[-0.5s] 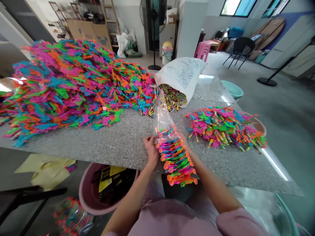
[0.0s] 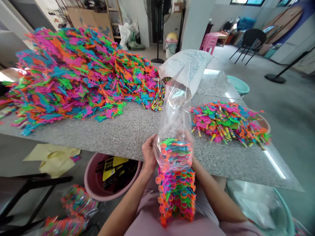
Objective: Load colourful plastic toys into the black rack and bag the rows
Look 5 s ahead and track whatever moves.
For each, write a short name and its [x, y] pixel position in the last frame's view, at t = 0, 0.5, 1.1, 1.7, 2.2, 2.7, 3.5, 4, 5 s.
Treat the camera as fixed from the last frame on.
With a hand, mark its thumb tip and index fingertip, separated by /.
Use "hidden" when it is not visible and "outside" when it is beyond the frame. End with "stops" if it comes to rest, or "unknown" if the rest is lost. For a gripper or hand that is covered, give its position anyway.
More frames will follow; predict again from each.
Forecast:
clear plastic bag: [175, 121] [175, 138] [169, 141] [159, 141] [161, 141] [182, 144] [224, 175] [229, 174] [240, 209]
black rack loaded with colourful toys: [176, 180] [175, 180] [173, 180] [167, 181] [166, 181] [178, 188] [205, 209] [203, 206] [213, 215]
left hand: [159, 142]/[159, 137] [156, 165]/[160, 164] [150, 175]/[151, 181] [146, 189]/[142, 198] [147, 187]/[145, 192] [163, 179]/[159, 183] [200, 191]/[198, 193] [202, 183]/[202, 185] [208, 203]/[211, 202]
right hand: [179, 138]/[176, 137] [184, 168]/[182, 169] [188, 176]/[186, 182] [182, 177]/[179, 181] [182, 178]/[180, 183] [194, 193]/[196, 200] [233, 230]/outside [235, 228]/outside outside

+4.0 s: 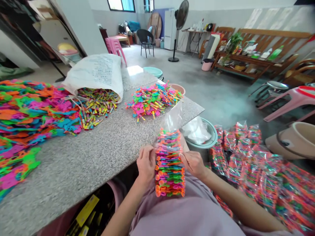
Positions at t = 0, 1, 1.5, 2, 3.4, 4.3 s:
clear plastic bag: [171, 131] [191, 145] [192, 151] [180, 141] [131, 124] [130, 120]
black rack loaded with colourful toys: [170, 164] [184, 162] [186, 162] [175, 153] [140, 132] [138, 127]
small bunch of orange and green plastic toys: hidden [173, 190] [158, 181] [158, 181] [158, 181] hidden
left hand: [153, 151]/[155, 152] [170, 159]/[172, 157] [170, 156]/[171, 158] [164, 146]/[171, 148] [128, 149]/[129, 142] [138, 168]/[137, 168]
right hand: [182, 156]/[184, 164] [196, 170]/[199, 178] [196, 177]/[198, 183] [185, 148]/[188, 155] [157, 136]/[154, 135] [161, 168]/[159, 172]

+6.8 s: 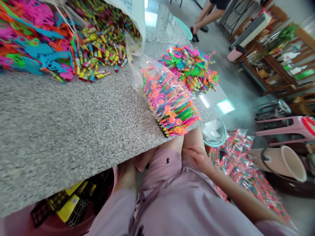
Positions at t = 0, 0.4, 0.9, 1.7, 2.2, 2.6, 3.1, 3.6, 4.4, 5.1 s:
small bunch of orange and green plastic toys: hidden hidden [173, 160] [201, 140] [211, 126] [197, 120] [190, 120] [189, 121] [184, 123] [187, 125]
right hand: [190, 156]/[180, 151] [188, 157]/[183, 156] [190, 160]/[187, 164] [194, 147]/[197, 136] [190, 131]/[189, 125] [183, 129]/[184, 122] [181, 125]/[182, 117] [179, 126]/[180, 124] [178, 125]/[176, 123] [177, 128]/[178, 127]

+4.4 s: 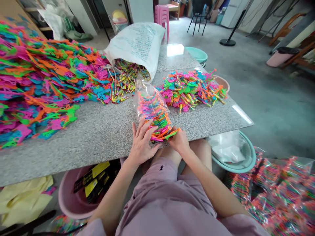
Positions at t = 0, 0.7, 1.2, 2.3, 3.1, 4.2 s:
clear plastic bag: [151, 105] [151, 105] [151, 105] [148, 107] [166, 134] [171, 137]
black rack loaded with colourful toys: [155, 117] [155, 117] [155, 117] [152, 118] [170, 159] [173, 158]
small bunch of orange and green plastic toys: [172, 134] [174, 136] [169, 133] [162, 134] [182, 197] [182, 194]
left hand: [160, 142]/[158, 128] [158, 137]/[157, 129] [156, 138]/[157, 128] [137, 124]/[135, 118] [150, 164]/[153, 167] [153, 181]/[155, 180]
right hand: [170, 136]/[170, 134] [169, 138]/[169, 137] [168, 136]/[167, 133] [163, 115]/[161, 115] [187, 164]/[182, 159] [194, 181]/[187, 176]

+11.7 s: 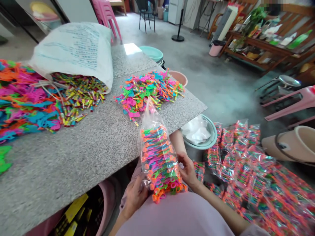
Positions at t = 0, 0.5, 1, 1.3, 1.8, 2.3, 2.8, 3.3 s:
clear plastic bag: [157, 147] [161, 149] [170, 153] [182, 170] [188, 150] [265, 192] outside hidden
black rack loaded with colourful toys: [161, 163] [164, 162] [171, 164] [183, 180] [187, 157] [258, 191] outside hidden
small bunch of orange and green plastic toys: [176, 188] [176, 189] [179, 194] [200, 172] [194, 148] [279, 197] outside hidden
right hand: [175, 163]/[173, 157] [181, 166]/[180, 161] [188, 180]/[182, 176] [210, 151]/[207, 148] [223, 115]/[222, 119] [284, 174]/[279, 163] outside unknown

